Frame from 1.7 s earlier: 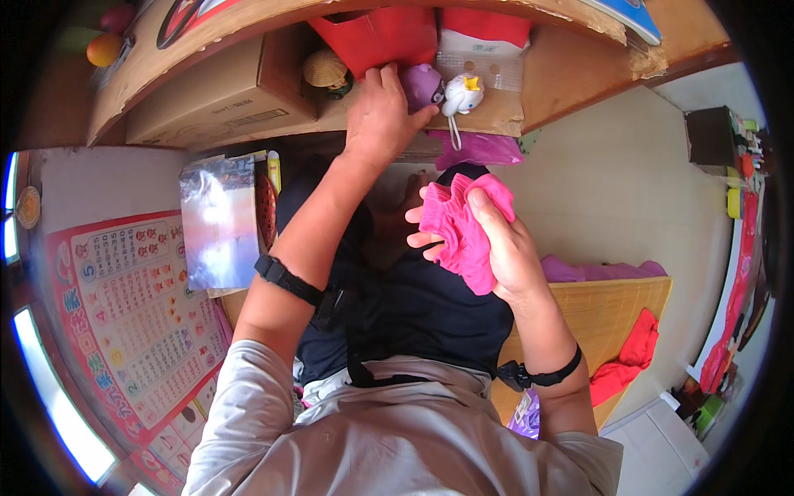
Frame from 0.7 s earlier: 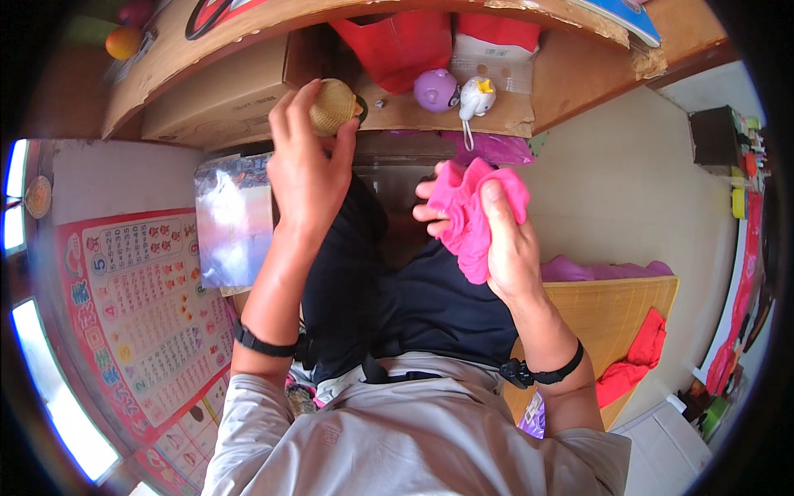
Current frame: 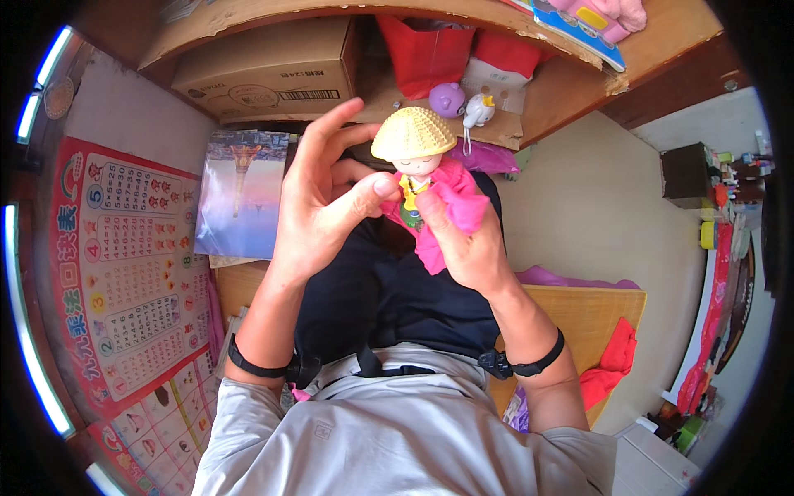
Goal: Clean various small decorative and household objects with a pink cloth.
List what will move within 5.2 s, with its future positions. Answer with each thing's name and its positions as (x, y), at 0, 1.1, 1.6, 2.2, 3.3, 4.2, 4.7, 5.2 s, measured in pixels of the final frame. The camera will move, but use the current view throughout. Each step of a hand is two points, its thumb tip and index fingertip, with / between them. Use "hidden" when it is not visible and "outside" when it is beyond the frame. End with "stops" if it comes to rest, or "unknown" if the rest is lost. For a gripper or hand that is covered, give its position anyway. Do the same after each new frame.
pink cloth: (449, 208) (485, 181) (480, 233) (464, 244) (488, 188) (441, 231) (454, 223) (468, 207)
monk figurine with straw hat: (414, 159) (379, 171) (439, 243) (428, 231) (445, 177) (406, 168) (426, 161) (388, 177)
left hand: (391, 173)/(364, 108) (407, 191)/(398, 159) (445, 276)/(447, 208) (430, 257)/(413, 225) (440, 210)/(422, 173) (423, 181)/(393, 160) (416, 173)/(421, 154) (350, 147)/(420, 164)
right hand: (416, 193)/(413, 172) (499, 198)/(482, 118) (488, 162)/(443, 172) (465, 174)/(437, 176) (457, 179)/(453, 143) (420, 226)/(436, 173) (473, 178)/(443, 169) (525, 149)/(478, 122)

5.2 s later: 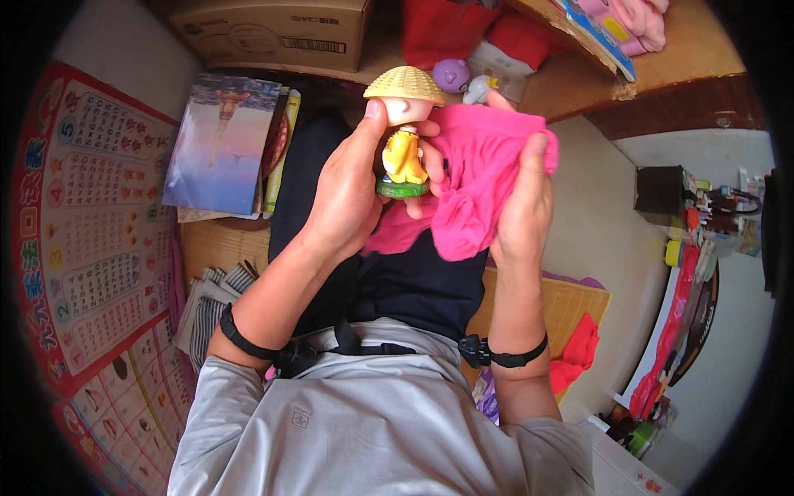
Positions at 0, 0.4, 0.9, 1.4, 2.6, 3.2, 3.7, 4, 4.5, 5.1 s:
pink cloth: (475, 176) (439, 156) (409, 157) (453, 182) (499, 282) (455, 208) (476, 166) (471, 170) (465, 172) (442, 174)
monk figurine with straw hat: (403, 130) (400, 120) (378, 96) (369, 110) (379, 111) (434, 127) (446, 122) (446, 116) stops
left hand: (371, 91)/(436, 125) (371, 98)/(420, 103) (346, 84)/(407, 92) (347, 92)/(399, 89) (378, 143)/(386, 99) (437, 179)/(427, 144) (437, 199)/(427, 109) (444, 194)/(429, 103) (446, 199)/(426, 119) (438, 186)/(419, 113)
right hand: (544, 128)/(495, 96) (415, 162)/(440, 115) (385, 209)/(394, 145) (470, 179)/(461, 148) (406, 245)/(512, 205) (465, 145)/(480, 133) (483, 150)/(484, 142) (475, 166)/(483, 147) (442, 179)/(464, 166) (429, 206)/(436, 180)

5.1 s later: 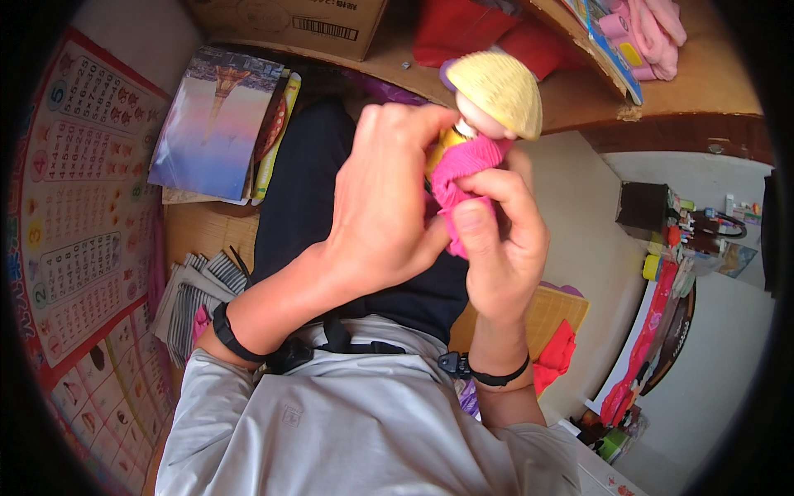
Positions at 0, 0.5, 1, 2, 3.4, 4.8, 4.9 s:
pink cloth: (464, 176) (516, 187) (505, 195) (461, 190) (512, 154) (471, 185) (480, 179)
monk figurine with straw hat: (478, 118) (497, 146) (486, 136) (427, 124) (432, 157) (443, 153) (440, 166)
left hand: (453, 186)/(450, 112) (483, 226)/(478, 131) (472, 226)/(466, 134) (436, 123)/(442, 133) (423, 102)/(472, 160) (448, 159)/(436, 163) (454, 154)/(450, 177)
right hand: (448, 207)/(457, 182) (509, 191)/(523, 167) (520, 181)/(522, 146) (489, 183)/(501, 159) (526, 168)/(548, 114) (477, 172)/(497, 130) (479, 171)/(500, 132)

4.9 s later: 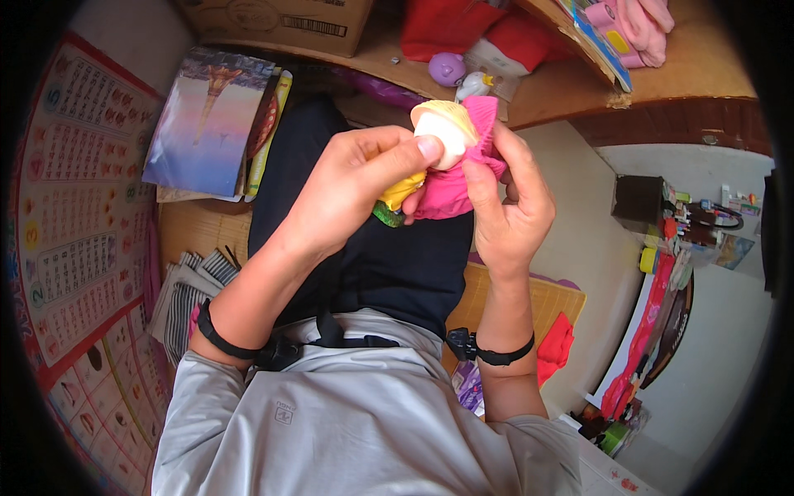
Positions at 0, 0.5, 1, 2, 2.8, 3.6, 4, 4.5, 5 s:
pink cloth: (465, 167) (456, 164) (460, 175) (459, 176) (400, 214) (437, 219) (457, 190) (454, 204) (524, 155)
monk figurine with straw hat: (424, 155) (413, 175) (405, 190) (396, 173) (365, 140) (407, 164) (403, 138) (408, 157) (382, 139)
left hand: (436, 142)/(435, 167) (448, 186)/(433, 109) (401, 132)/(443, 132) (375, 101)/(420, 133) (363, 105)/(363, 90) (418, 191)/(417, 133) (432, 181)/(426, 128) (441, 188)/(439, 123) (421, 159)/(418, 113)
right hand: (464, 160)/(484, 120) (461, 160)/(470, 120) (448, 169)/(467, 123) (451, 168)/(499, 129) (425, 176)/(428, 158) (465, 158)/(464, 147) (466, 166)/(476, 156) (471, 158)/(483, 146) (600, 128)/(599, 114)

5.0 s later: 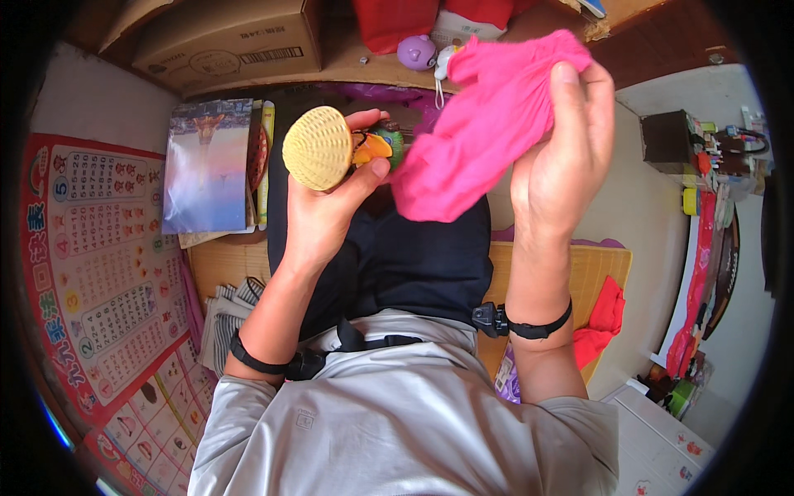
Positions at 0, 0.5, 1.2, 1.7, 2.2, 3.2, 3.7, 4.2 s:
pink cloth: (486, 122) (402, 146) (413, 148) (439, 158) (462, 165) (471, 168) (438, 194) (412, 198)
monk figurine with straw hat: (341, 149) (344, 163) (335, 185) (369, 221) (327, 159) (367, 142) (371, 140) (377, 134)
left hand: (384, 157)/(371, 112) (397, 185)/(374, 126) (382, 198)/(370, 124) (404, 215)/(394, 141) (375, 184)/(354, 113) (384, 199)/(377, 133) (385, 197)/(377, 141) (380, 187)/(376, 131)
right hand: (564, 64)/(560, 47) (396, 145)/(402, 104) (394, 175)/(410, 101) (412, 163)/(429, 145) (477, 159)/(488, 107) (445, 173)/(463, 131) (430, 195)/(425, 163) (427, 208)/(403, 186)

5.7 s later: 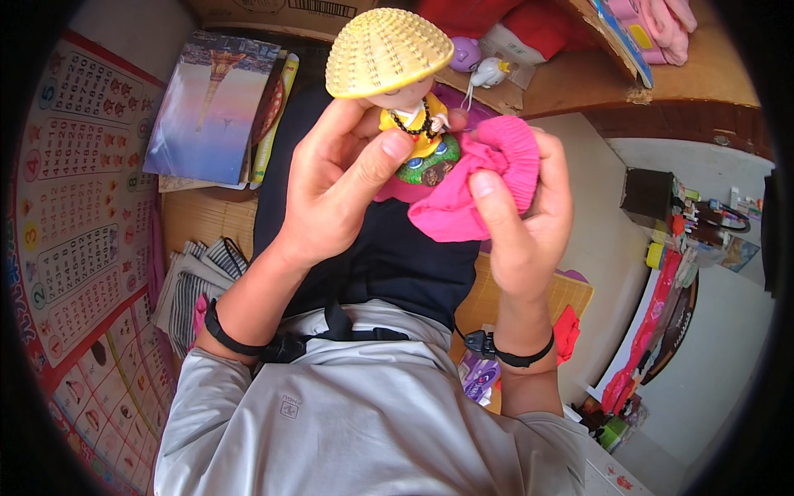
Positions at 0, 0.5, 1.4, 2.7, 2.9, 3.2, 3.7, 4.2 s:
pink cloth: (474, 184) (459, 169) (480, 128) (429, 113) (406, 101) (398, 89) (408, 72) outside
monk figurine with straw hat: (403, 99) (409, 93) (440, 69) (387, 62) (391, 56) (392, 45) (398, 33) hidden
left hand: (404, 130)/(418, 73) (413, 134)/(416, 82) (482, 116)/(471, 58) (397, 82)/(396, 59) (390, 65)/(390, 44) (385, 58)/(385, 43) (385, 65)/(386, 34) outside
right hand: (478, 171)/(494, 131) (459, 156)/(474, 127) (480, 116)/(499, 78) (429, 88)/(445, 75) (403, 75)/(411, 60) (395, 62)/(402, 52) (397, 58)/(404, 46) outside

